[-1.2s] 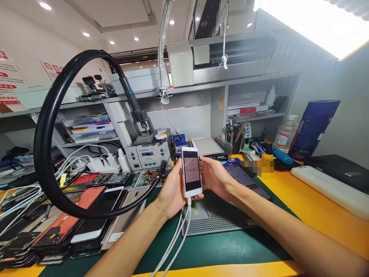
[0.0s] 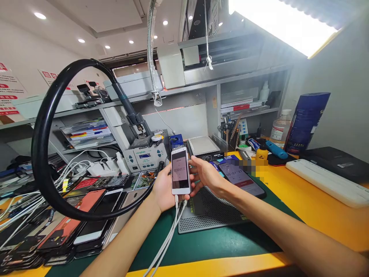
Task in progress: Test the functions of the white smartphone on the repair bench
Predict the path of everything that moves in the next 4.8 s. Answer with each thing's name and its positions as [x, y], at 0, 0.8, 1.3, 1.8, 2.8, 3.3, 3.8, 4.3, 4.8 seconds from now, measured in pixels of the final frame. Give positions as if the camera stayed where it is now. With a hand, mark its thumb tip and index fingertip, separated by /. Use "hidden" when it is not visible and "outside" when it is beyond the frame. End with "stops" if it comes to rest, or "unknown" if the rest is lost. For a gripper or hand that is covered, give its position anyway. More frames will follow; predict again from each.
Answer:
left hand: [176, 163]/[191, 167] [172, 157]/[191, 162] [169, 155]/[191, 158] [168, 156]/[189, 156] [179, 163]/[195, 165] [179, 163]/[196, 164] [176, 160]/[194, 161] [173, 159]/[192, 158] [172, 159]/[192, 157]
right hand: [191, 157]/[179, 168] [190, 154]/[180, 166] [190, 156]/[180, 166] [186, 163]/[181, 166] [192, 160]/[185, 168] [192, 161]/[189, 168] [189, 155]/[184, 164] stops

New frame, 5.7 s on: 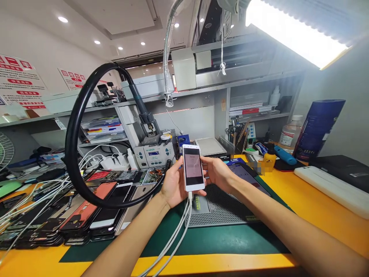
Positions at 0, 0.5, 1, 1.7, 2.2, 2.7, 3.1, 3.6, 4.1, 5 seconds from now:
right hand: [199, 157]/[194, 167] [199, 157]/[193, 164] [199, 172]/[192, 166] [196, 173]/[189, 166] [197, 167]/[192, 165] [199, 158]/[193, 165] [200, 156]/[192, 165] [201, 155]/[191, 163] [200, 155]/[191, 164] [203, 184]/[188, 163]

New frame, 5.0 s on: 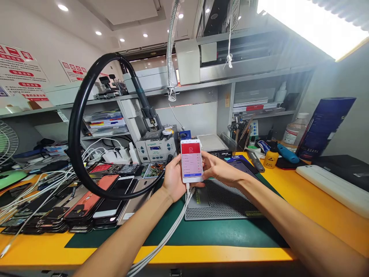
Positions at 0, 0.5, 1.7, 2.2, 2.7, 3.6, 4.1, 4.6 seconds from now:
left hand: [184, 154]/[201, 156] [185, 155]/[203, 156] [187, 157]/[203, 160] [185, 155]/[204, 160] [189, 168]/[203, 161] [194, 178]/[203, 161] [191, 169]/[204, 162] [184, 155]/[204, 161]
right hand: [204, 178]/[189, 158] [201, 178]/[189, 158] [201, 176]/[191, 160] [205, 146]/[197, 159] [204, 148]/[193, 157] [205, 150]/[194, 156] [203, 152]/[193, 157] [204, 149]/[193, 158]

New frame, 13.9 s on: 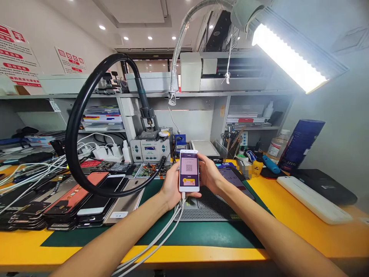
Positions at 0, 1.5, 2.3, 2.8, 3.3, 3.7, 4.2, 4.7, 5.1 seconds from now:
right hand: [197, 153]/[188, 164] [194, 154]/[187, 165] [197, 152]/[187, 163] [197, 152]/[186, 161] [199, 150]/[186, 162] [198, 150]/[185, 156] [192, 163]/[185, 164] [189, 164]/[185, 165] [194, 183]/[185, 167]

